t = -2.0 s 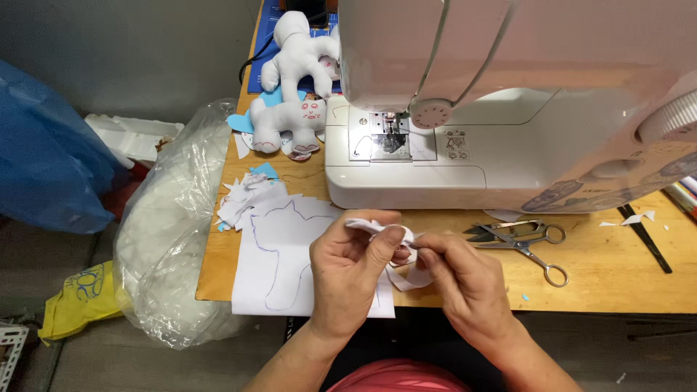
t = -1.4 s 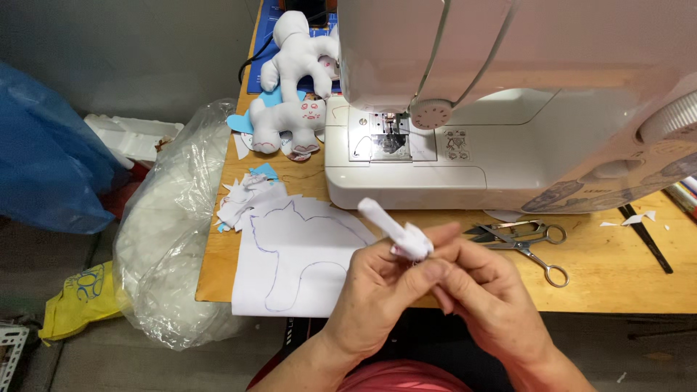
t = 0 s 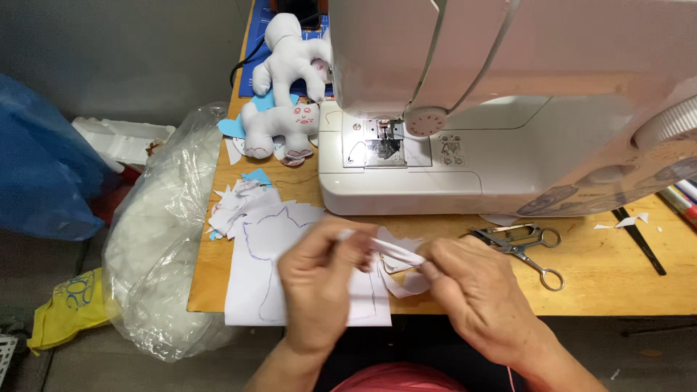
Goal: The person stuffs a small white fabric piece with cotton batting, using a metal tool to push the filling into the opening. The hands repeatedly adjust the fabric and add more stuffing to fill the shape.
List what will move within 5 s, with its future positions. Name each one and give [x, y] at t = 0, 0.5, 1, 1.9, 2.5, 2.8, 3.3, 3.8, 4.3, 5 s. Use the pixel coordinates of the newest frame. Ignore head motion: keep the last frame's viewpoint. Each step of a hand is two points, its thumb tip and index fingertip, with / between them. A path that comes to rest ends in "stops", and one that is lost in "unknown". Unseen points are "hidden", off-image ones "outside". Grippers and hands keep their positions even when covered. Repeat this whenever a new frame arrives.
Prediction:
small white fabric piece: [387, 247] [381, 237] [343, 223] [429, 238] [421, 244] [430, 245] [430, 255] [426, 255] [419, 240] [411, 246]
left hand: [365, 233]/[374, 236] [345, 223]/[353, 217] [314, 210]/[318, 208] [407, 247]/[409, 232] [402, 237]/[399, 234] [416, 245]/[416, 223] [424, 269]/[424, 226] [422, 263]/[412, 256] [406, 240]/[414, 231] [410, 250]/[405, 239]
right hand: [425, 264]/[439, 286] [439, 259]/[431, 247] [466, 253]/[463, 250] [450, 250]/[453, 249] [478, 246]/[441, 231] [449, 241]/[442, 244] [433, 253]/[432, 243] [444, 254]/[452, 237] [437, 240]/[435, 238] [426, 246]/[428, 241]

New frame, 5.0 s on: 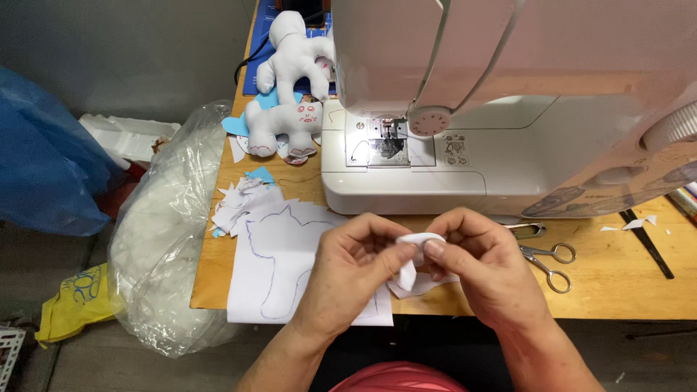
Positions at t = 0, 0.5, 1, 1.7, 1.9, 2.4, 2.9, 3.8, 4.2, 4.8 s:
small white fabric piece: [414, 246] [389, 234] [380, 232] [375, 229] [378, 231] [377, 232] [376, 232] [378, 233] [383, 239] [385, 237]
slim slotted metal tool: hidden [444, 243] [436, 234] [451, 240] [448, 246] [436, 251] [439, 250] [438, 255] [437, 252] [437, 269]
left hand: [413, 249]/[408, 238] [390, 231]/[391, 226] [376, 234]/[376, 225] [375, 230]/[376, 221] [379, 233]/[379, 225] [384, 232]/[373, 222] [386, 234]/[375, 217] [386, 235]/[381, 219] [387, 233]/[387, 216] [394, 241]/[390, 224]
right hand: [429, 246]/[431, 241] [467, 231]/[461, 220] [445, 242]/[450, 236] [482, 252]/[478, 254] [476, 257]/[471, 262] [465, 263]/[460, 270] [465, 264]/[460, 271] [464, 270]/[461, 278] [463, 271]/[458, 275] [468, 282]/[470, 294]

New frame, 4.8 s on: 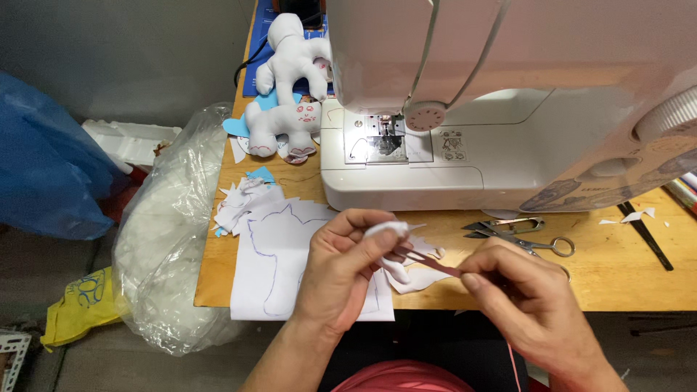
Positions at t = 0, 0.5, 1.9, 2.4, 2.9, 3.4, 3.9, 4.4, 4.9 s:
small white fabric piece: [384, 233] [394, 240] [401, 225] [418, 243] [415, 234] [418, 238] [407, 240] [406, 214] [419, 223]
slim slotted metal tool: [436, 264] [441, 251] [452, 243] [465, 255] [449, 265] [462, 259] [454, 261] [438, 264] [462, 260]
left hand: [394, 237]/[390, 220] [391, 231]/[394, 227] [408, 235]/[404, 238] [426, 248]/[425, 248] [406, 230]/[405, 238] [417, 236]/[412, 251] [412, 234]/[402, 246] [413, 221]/[420, 216] [409, 225]/[408, 242]
right hand: [467, 275]/[469, 287] [468, 275]/[464, 277] [463, 254]/[451, 246] [476, 259]/[469, 265] [462, 275]/[451, 269] [473, 265]/[464, 262] [467, 268]/[456, 265] [447, 271]/[439, 267] [470, 263]/[460, 258]

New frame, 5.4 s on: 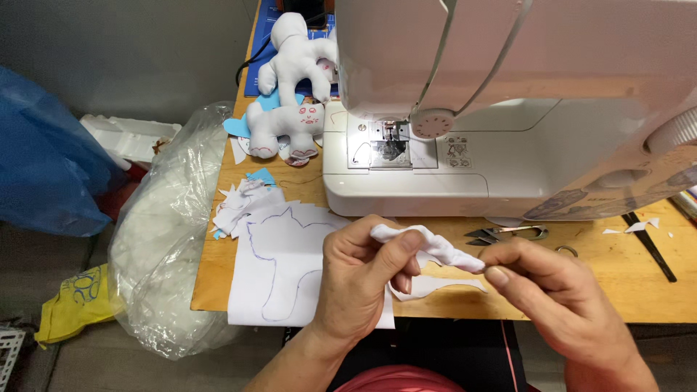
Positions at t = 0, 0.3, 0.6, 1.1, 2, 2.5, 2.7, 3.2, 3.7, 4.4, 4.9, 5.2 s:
small white fabric piece: [428, 242] [422, 235] [435, 247] [430, 238] [431, 245] [439, 250] [443, 242] [444, 246] [441, 209] [429, 226] [429, 247] [427, 250]
slim slotted metal tool: [482, 270] [466, 273] hidden hidden hidden hidden hidden hidden [491, 249] [479, 261] [552, 224] [487, 233]
left hand: [416, 234]/[418, 254] [408, 229]/[408, 239] [440, 249]/[432, 262] [408, 223]/[411, 214] [410, 226]/[425, 246] [418, 240]/[436, 237] [403, 220]/[430, 228] [410, 232]/[411, 237] [399, 234]/[394, 230] [409, 250]/[406, 224] [411, 257]/[407, 242] [416, 253]/[414, 256]
right hand: [494, 274]/[479, 276] [478, 281]/[465, 276] [483, 276]/[473, 281] [461, 276]/[451, 267] [464, 288]/[450, 281] [473, 279]/[459, 275] [489, 264]/[475, 267] [493, 264]/[480, 270] [506, 268]/[493, 259] [495, 278]/[481, 272] [514, 268]/[503, 256] [459, 263]/[455, 261]

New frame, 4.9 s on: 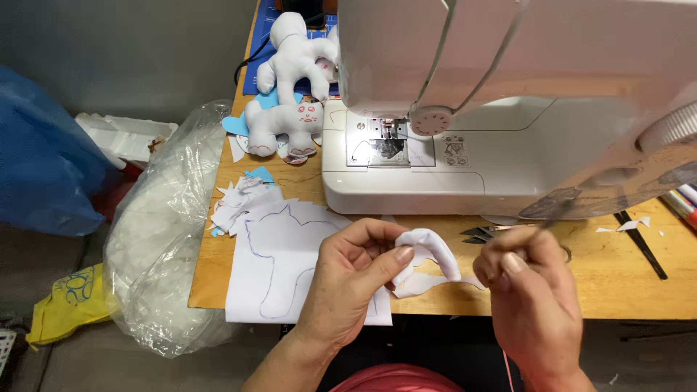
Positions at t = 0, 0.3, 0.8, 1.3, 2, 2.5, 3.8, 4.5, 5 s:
small white fabric piece: [428, 243] [426, 246] [426, 249] [433, 250] [417, 233] [407, 257] [400, 254] [408, 255] [407, 256]
slim slotted metal tool: [548, 220] [484, 229] [467, 227] [488, 210] [450, 226] [451, 244] hidden hidden hidden
clear plastic bag of cotton batting: [164, 238] [164, 238] [164, 238] [164, 238] [164, 238] [164, 238] [164, 238] [164, 238] [161, 219]
left hand: [410, 252]/[406, 238] [415, 248]/[413, 252] [422, 246]/[421, 253] [421, 257]/[420, 234] [399, 243]/[399, 241] [411, 249]/[410, 246] [159, 226]/[160, 219] [163, 270]/[161, 267] [197, 274]/[205, 262]
right hand: [511, 263]/[500, 252] [457, 259]/[453, 257] [438, 246]/[437, 253] [449, 241]/[445, 241] [451, 266]/[446, 250] [432, 276]/[439, 277] [422, 256]/[434, 239] [435, 243]/[436, 234] [433, 246]/[439, 234]

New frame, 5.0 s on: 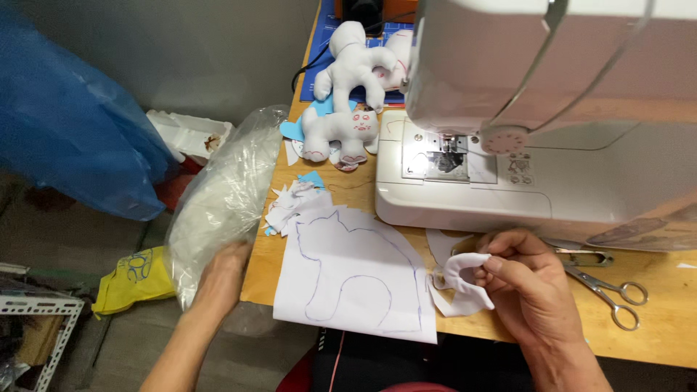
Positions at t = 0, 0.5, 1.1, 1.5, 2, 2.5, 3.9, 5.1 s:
small white fabric piece: [460, 272] [462, 269] [464, 263] [465, 263] [464, 257] [459, 265] [465, 266] [480, 246]
clear plastic bag of cotton batting: [223, 216] [225, 222] [224, 213] [221, 210] [222, 217] [224, 220] [222, 214] [251, 239]
left hand: [247, 268]/[255, 258] [273, 250]/[282, 247] [289, 176]/[306, 166] [260, 188]/[281, 173] [263, 220]/[267, 224] [254, 267]/[252, 258] [261, 230]/[267, 239] [411, 299]/[408, 240]
right hand: [489, 265]/[496, 253] [490, 262]/[494, 250] [501, 265]/[504, 253] [498, 266]/[503, 255] [497, 274]/[507, 263] [491, 276]/[502, 267] [493, 273]/[503, 261] [500, 270]/[516, 260]

